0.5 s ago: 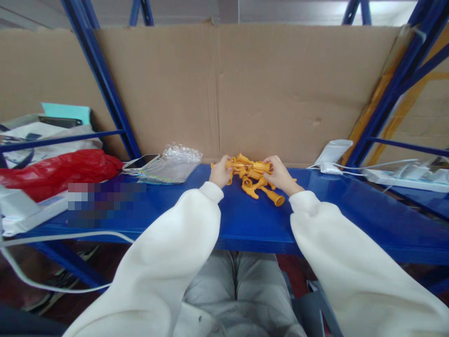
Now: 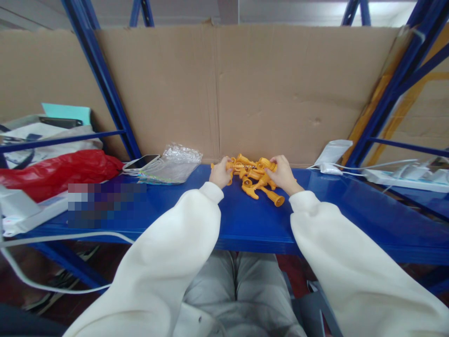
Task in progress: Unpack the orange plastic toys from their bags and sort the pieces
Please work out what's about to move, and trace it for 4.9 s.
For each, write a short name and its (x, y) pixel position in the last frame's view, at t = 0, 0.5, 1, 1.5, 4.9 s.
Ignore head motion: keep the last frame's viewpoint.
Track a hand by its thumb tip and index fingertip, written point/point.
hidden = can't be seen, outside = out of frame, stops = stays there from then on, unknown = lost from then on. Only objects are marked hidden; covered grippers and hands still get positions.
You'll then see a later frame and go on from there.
orange corkscrew sheath: (267, 165) (270, 164) (272, 163) (310, 181) (294, 164)
right hand: (266, 168)/(268, 162) (267, 165)/(269, 156) (267, 163)/(272, 159) (307, 171)/(309, 167) unknown

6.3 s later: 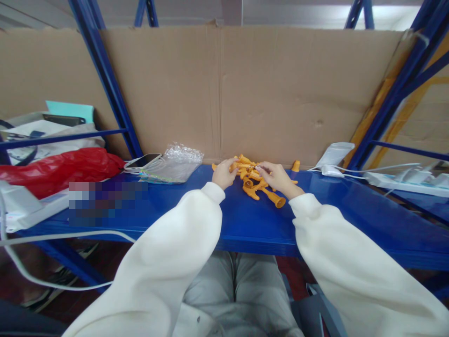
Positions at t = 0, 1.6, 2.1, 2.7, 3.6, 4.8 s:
orange T-handle corkscrew: (239, 165) hidden (204, 167) (205, 166) stops
right hand: (256, 168)/(253, 171) (253, 173)/(252, 179) (252, 174)/(253, 183) (251, 174)/(254, 184) (252, 174)/(255, 184) (251, 182)/(255, 190)

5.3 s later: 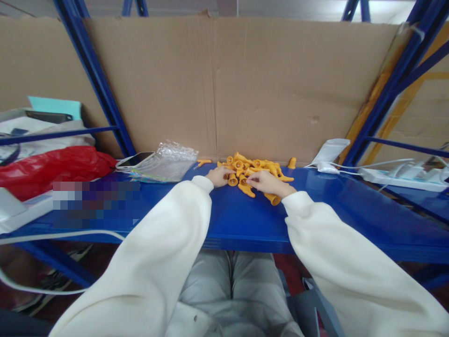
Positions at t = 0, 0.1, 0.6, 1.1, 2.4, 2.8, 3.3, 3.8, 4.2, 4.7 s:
orange corkscrew sheath: (234, 177) (235, 177) (249, 171) (254, 164) stops
orange T-handle corkscrew: (223, 166) (223, 166) (228, 165) (234, 164) (231, 155) (230, 158) stops
right hand: (247, 181)/(249, 187) (246, 180)/(249, 187) (247, 168)/(246, 166) (252, 164)/(254, 162) (251, 166)/(254, 158) (252, 162)/(256, 163) (251, 164)/(254, 159) stops

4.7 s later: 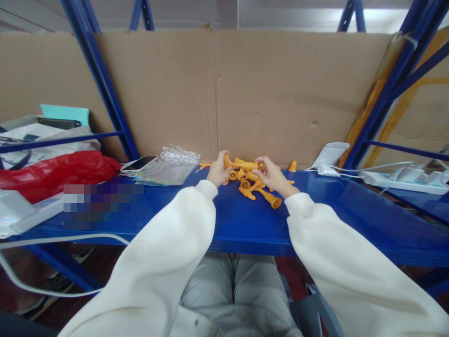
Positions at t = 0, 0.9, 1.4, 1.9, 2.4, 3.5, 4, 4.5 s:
orange corkscrew sheath: (254, 166) (255, 165) (255, 167) (266, 161) (304, 171) (299, 166) stops
left hand: (230, 168)/(229, 154) (229, 166)/(229, 152) (230, 168)/(229, 154) (229, 171)/(225, 160) (228, 172)/(227, 159) (232, 173)/(231, 160) (235, 173)/(237, 165) (235, 171)/(237, 164)
right hand: (252, 170)/(253, 163) (252, 170)/(253, 163) (259, 172)/(252, 165) (272, 166)/(266, 158) (299, 177)/(302, 175) (294, 172)/(295, 174) stops

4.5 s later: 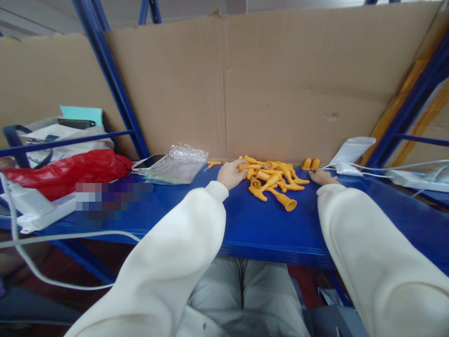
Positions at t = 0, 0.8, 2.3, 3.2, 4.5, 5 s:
orange T-handle corkscrew: (243, 167) (251, 157) (266, 158) (221, 165) stops
left hand: (245, 169)/(247, 162) (246, 167)/(255, 155) (256, 178)/(257, 182) (215, 171)/(213, 169) (232, 171)/(236, 171) unknown
right hand: (310, 171)/(311, 171) (255, 174)/(261, 179) (257, 173)/(257, 179) (260, 181)/(254, 181) (260, 181)/(255, 180) (264, 179)/(262, 174)

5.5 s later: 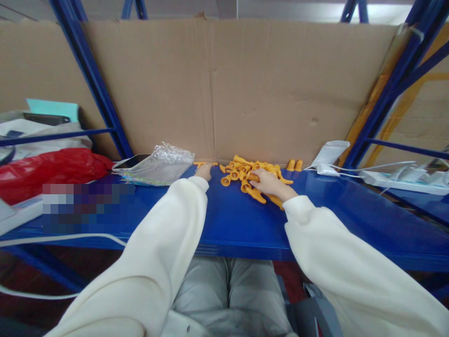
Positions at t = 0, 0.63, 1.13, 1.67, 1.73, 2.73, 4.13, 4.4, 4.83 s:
orange corkscrew with sheath: (228, 178) (228, 178) (228, 178) (228, 178) (228, 178) (229, 174) (225, 159) (242, 162) (238, 159)
right hand: (249, 181)/(248, 175) (250, 181)/(248, 174) (251, 181)/(249, 174) (251, 182)/(249, 174) (252, 182)/(249, 174) (252, 182)/(248, 175) (252, 178)/(249, 169) (248, 166)/(249, 154) (250, 162)/(251, 153)

